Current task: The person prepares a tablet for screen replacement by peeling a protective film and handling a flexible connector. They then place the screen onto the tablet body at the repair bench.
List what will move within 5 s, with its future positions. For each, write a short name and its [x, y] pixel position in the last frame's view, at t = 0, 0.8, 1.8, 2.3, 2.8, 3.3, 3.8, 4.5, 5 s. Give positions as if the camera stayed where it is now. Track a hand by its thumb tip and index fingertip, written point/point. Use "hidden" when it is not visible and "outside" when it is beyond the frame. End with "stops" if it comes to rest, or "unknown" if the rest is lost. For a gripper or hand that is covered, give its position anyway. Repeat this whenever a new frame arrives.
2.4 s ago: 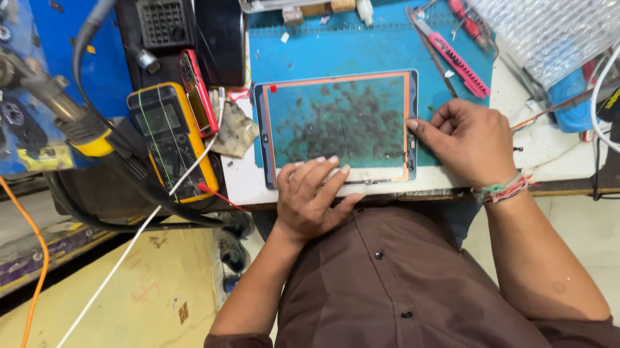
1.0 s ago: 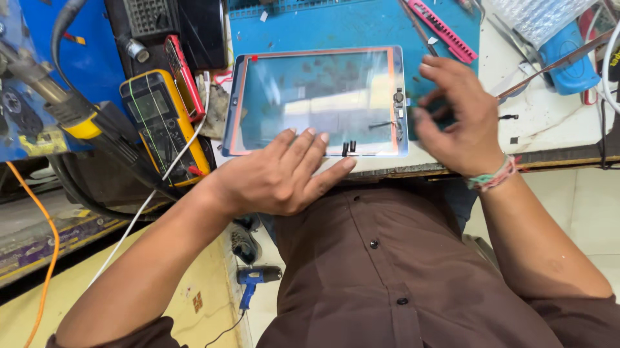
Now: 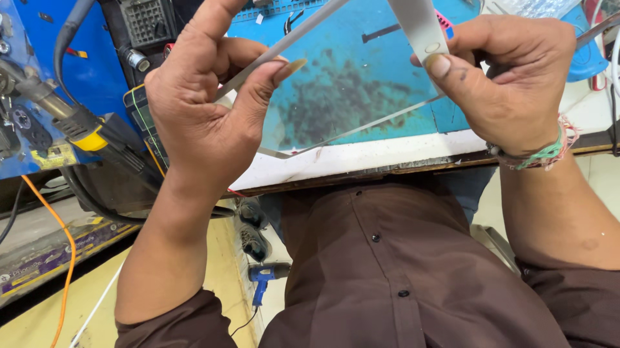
tablet touchscreen glass panel: [334, 63] [334, 70] [335, 72] [335, 75] [335, 77] [337, 77] [321, 99] [319, 99] [314, 102]
left hand: [280, 61]/outside [284, 70]/[244, 10] [281, 83]/[244, 20] [283, 81]/[243, 15] [287, 81]/[240, 10] [290, 80]/[246, 20] [326, 154]/[344, 140] [348, 175]/[335, 148] [396, 170]/[384, 116]
right hand: [431, 58]/[433, 53] [431, 55]/[436, 61] [434, 61]/[430, 58] [436, 62]/[430, 68] [435, 63]/[430, 70] [436, 64]/[434, 67] [450, 77]/[434, 65] [411, 112]/[409, 102] [404, 115]/[403, 100]

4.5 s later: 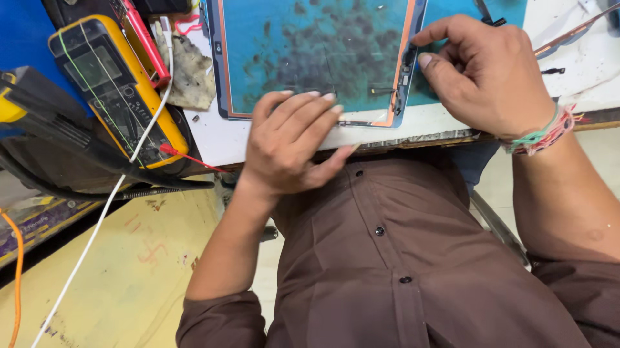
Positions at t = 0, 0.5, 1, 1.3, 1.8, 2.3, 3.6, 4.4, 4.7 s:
small black home button bracket: [410, 55] [411, 55] [412, 54] [411, 58] [422, 66] [426, 72] [426, 67] [409, 117] [402, 137]
left hand: [348, 141]/[335, 108] [405, 135]/[398, 66] [404, 133]/[394, 61] [404, 134]/[393, 58] [404, 135]/[395, 55] [405, 134]/[393, 55] [374, 112]/[376, 90] [398, 130]/[390, 131] [388, 126]/[383, 130]
right hand: [431, 61]/[430, 46] [421, 64]/[422, 44] [426, 63]/[419, 43] [423, 59]/[418, 49] [439, 65]/[438, 54] [444, 68]/[448, 57] [437, 71]/[451, 69] [420, 141]/[414, 138] [440, 128]/[414, 133]

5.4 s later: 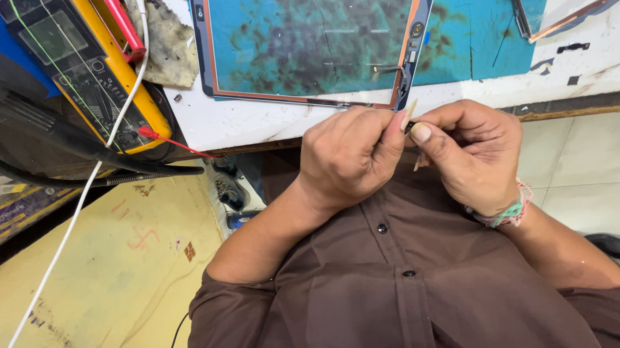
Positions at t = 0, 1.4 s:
small black home button bracket: [410, 127] [427, 32]
left hand: [402, 115]/[392, 121] [422, 105]/[415, 52]
right hand: [423, 128]/[419, 128] [429, 48]/[443, 29]

